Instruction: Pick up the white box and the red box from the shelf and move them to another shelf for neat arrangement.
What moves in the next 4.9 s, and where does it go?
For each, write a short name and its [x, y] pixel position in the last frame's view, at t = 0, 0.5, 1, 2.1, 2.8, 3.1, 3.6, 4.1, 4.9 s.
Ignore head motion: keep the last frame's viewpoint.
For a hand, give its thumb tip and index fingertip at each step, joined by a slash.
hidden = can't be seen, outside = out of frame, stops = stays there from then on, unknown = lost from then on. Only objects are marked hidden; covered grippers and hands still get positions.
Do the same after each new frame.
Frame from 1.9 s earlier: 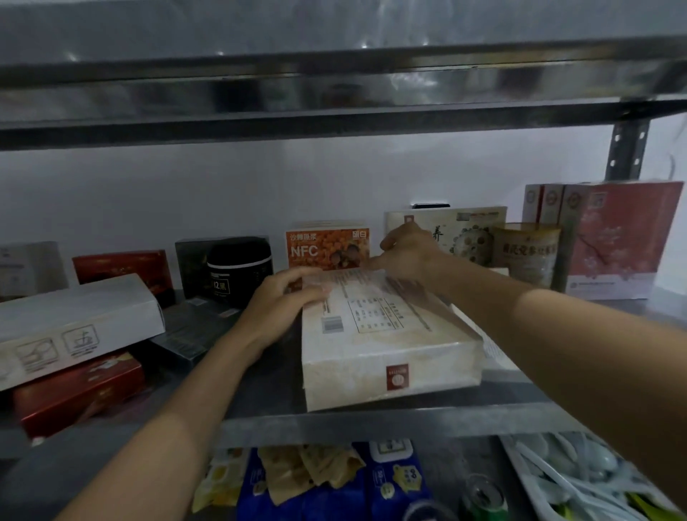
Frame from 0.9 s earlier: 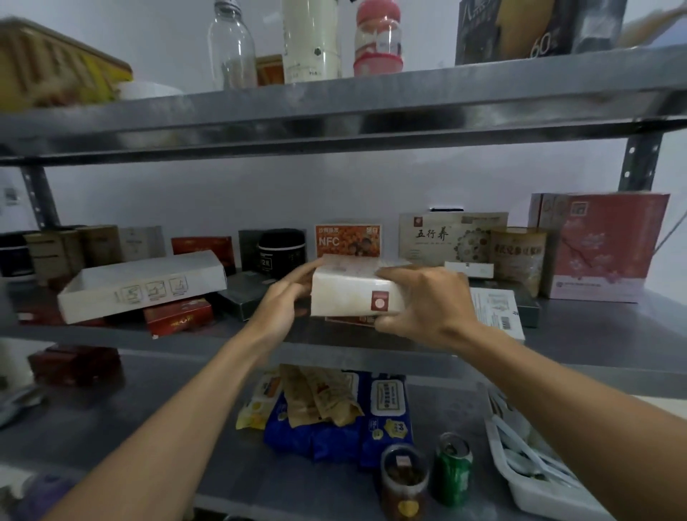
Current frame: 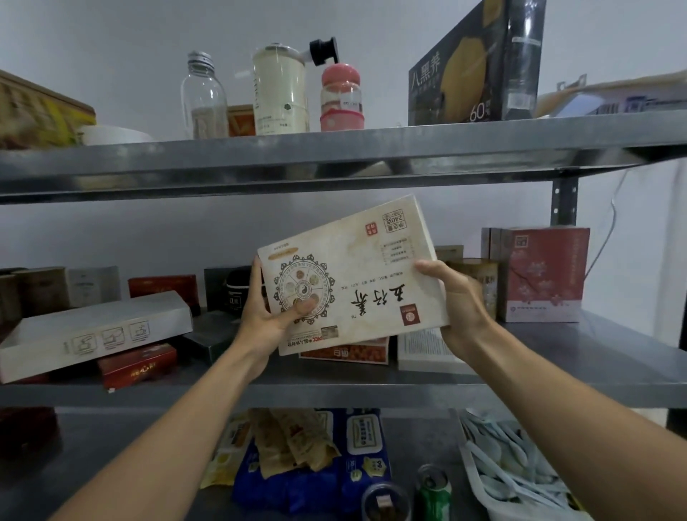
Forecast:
cream gift box with calligraphy: [352, 276] [340, 286] [327, 334] [305, 342] [322, 327] [342, 304] [387, 269] [443, 255] [432, 244]
left hand: [317, 305]/[281, 253] [309, 308]/[264, 258] [299, 347]/[272, 281] [254, 365]/[225, 298] [279, 342]/[248, 288] [300, 316]/[270, 274] [331, 319]/[311, 281] [396, 304]/[384, 288] [450, 312]/[431, 290]
right hand: [414, 266]/[404, 265] [393, 277]/[404, 243] [354, 299]/[359, 287] [365, 332]/[378, 307] [359, 317]/[400, 259] [375, 291]/[416, 235] [411, 258]/[465, 211] [460, 246]/[506, 206] [446, 241]/[486, 206]

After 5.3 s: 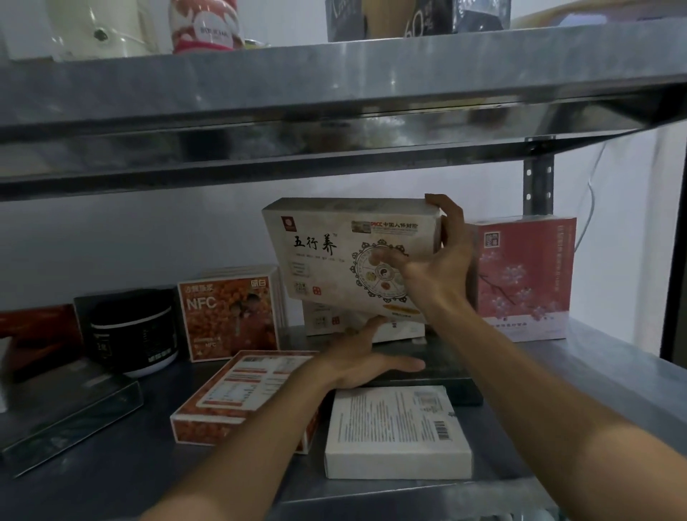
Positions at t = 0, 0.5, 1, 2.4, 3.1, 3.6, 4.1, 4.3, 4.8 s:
cream gift box with calligraphy: [354, 256] [354, 257] [366, 256] [351, 268] [348, 266] [345, 282] stops
small white box: [395, 331] [395, 331] [392, 325] [325, 350] [318, 363] [307, 364] stops
left hand: [427, 365]/[390, 314] [351, 316]/[345, 301] [381, 339]/[391, 308] [323, 268]/[301, 218] [338, 362]/[351, 332] [325, 281]/[316, 225] [334, 275]/[324, 232] [336, 278]/[321, 234] [342, 284]/[322, 236]
right hand: [375, 255]/[422, 201] [369, 249]/[415, 193] [384, 249]/[431, 198] [364, 253]/[402, 205] [368, 254]/[410, 207] [363, 269]/[399, 223] [361, 283]/[396, 230] [371, 298]/[415, 222] [380, 336]/[407, 316]

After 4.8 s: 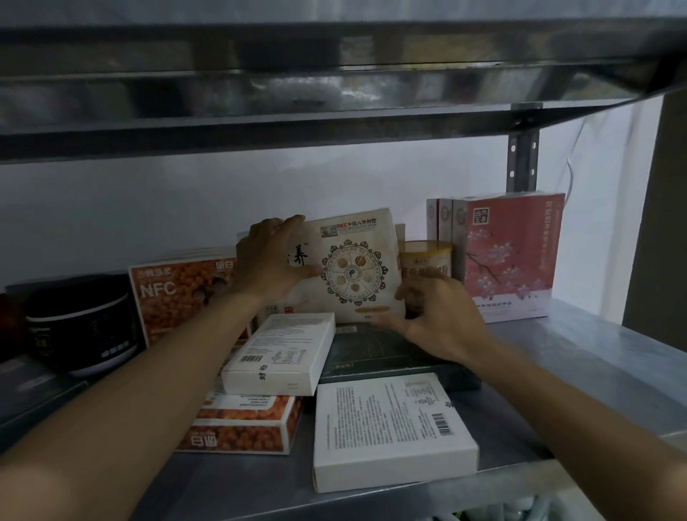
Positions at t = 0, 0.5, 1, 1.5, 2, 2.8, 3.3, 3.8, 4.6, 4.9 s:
cream gift box with calligraphy: [325, 269] [330, 272] [329, 285] stops
can with yellow lid: [425, 269] [425, 269] [425, 269] [425, 269] [432, 282] [427, 282] [426, 279] [418, 260] [420, 192] [436, 186]
flat dark green box: [389, 354] [392, 357] [400, 363] [409, 362] stops
left hand: [322, 265]/[300, 212] [327, 266]/[306, 228] [326, 280]/[309, 235] [326, 279]/[306, 230] [327, 279]/[303, 229] [330, 275]/[306, 231] [331, 277]/[307, 233] [329, 277]/[307, 234] [330, 274]/[308, 229] [330, 271]/[307, 226]
right hand: [366, 320]/[393, 298] [387, 355]/[394, 352] [393, 363]/[395, 343] [407, 300]/[415, 264] [408, 288]/[399, 243] [405, 286]/[403, 255] [404, 253]/[408, 239] [402, 230]/[401, 218] [397, 192]/[416, 146] [408, 199]/[432, 134]

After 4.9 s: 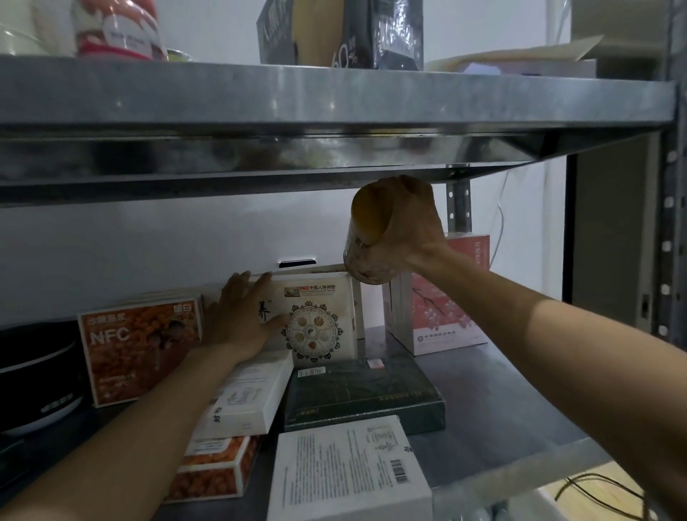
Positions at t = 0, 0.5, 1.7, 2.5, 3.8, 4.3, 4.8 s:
cream gift box with calligraphy: [288, 322] [287, 320] [289, 321] [304, 320] stops
can with yellow lid: [374, 235] [394, 245] [464, 336] stops
left hand: [288, 310]/[266, 267] [285, 312]/[267, 264] [282, 315]/[277, 276] [271, 317]/[262, 269] [278, 313]/[260, 268] [276, 315]/[259, 270] [258, 303]/[240, 265]
right hand: [355, 244]/[373, 188] [379, 253]/[393, 185] [368, 317]/[374, 264] [340, 309]/[351, 262] [353, 315]/[365, 287] [351, 309]/[366, 284] [325, 300]/[331, 287]

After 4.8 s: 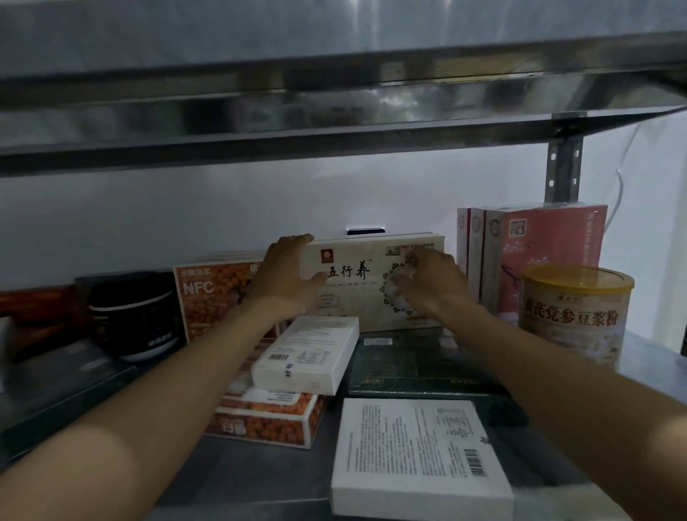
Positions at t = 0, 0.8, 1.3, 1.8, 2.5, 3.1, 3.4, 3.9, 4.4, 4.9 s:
cream gift box with calligraphy: hidden outside outside outside outside outside outside [49, 299] [223, 262] [340, 245]
left hand: [327, 268]/[312, 229] [72, 368]/[57, 341] outside outside outside outside outside outside [141, 239]/[125, 191] [271, 235]/[260, 196]
right hand: [396, 270]/[402, 257] [167, 351]/[220, 295] outside/[12, 395] outside outside outside outside/[28, 216] [125, 260]/[186, 204] [282, 232]/[328, 174] [383, 223]/[423, 167]

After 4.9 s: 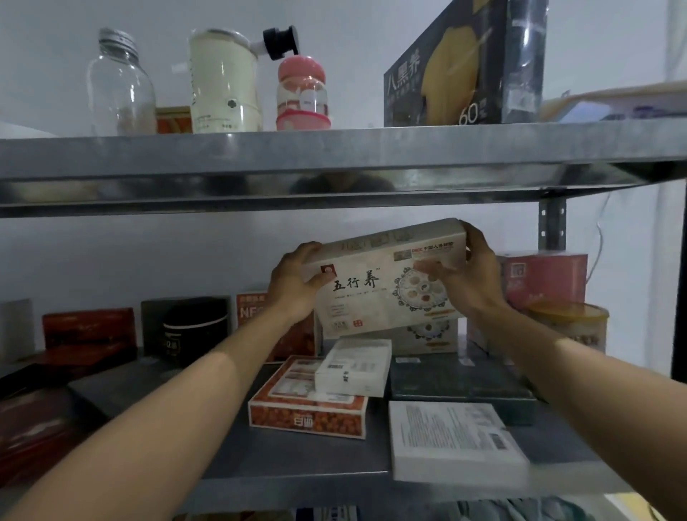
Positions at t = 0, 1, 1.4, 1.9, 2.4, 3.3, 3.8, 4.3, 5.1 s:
cream gift box with calligraphy: [386, 279] [398, 306] [397, 317] [395, 315] [402, 315] stops
small white box: [355, 366] [355, 366] [355, 366] [355, 366] [355, 366] [355, 366] [355, 366] [365, 372] [242, 376]
white box with printed text: [453, 440] [453, 440] [453, 440] [453, 440] [453, 440] [453, 440] [453, 440] [430, 442] [336, 411]
left hand: [330, 270]/[321, 240] [352, 285]/[339, 264] [358, 297]/[338, 275] [355, 305]/[332, 281] [359, 312]/[338, 286] [359, 309]/[335, 290] [373, 367]/[364, 334] [381, 422]/[369, 355] [240, 409]/[228, 361]
right hand: [419, 264]/[447, 223] [427, 291]/[445, 263] [426, 308]/[442, 284] [421, 316]/[445, 295] [424, 311]/[441, 297] [428, 312]/[464, 291] [416, 344]/[427, 322] [421, 492]/[412, 406] [338, 448]/[347, 391]

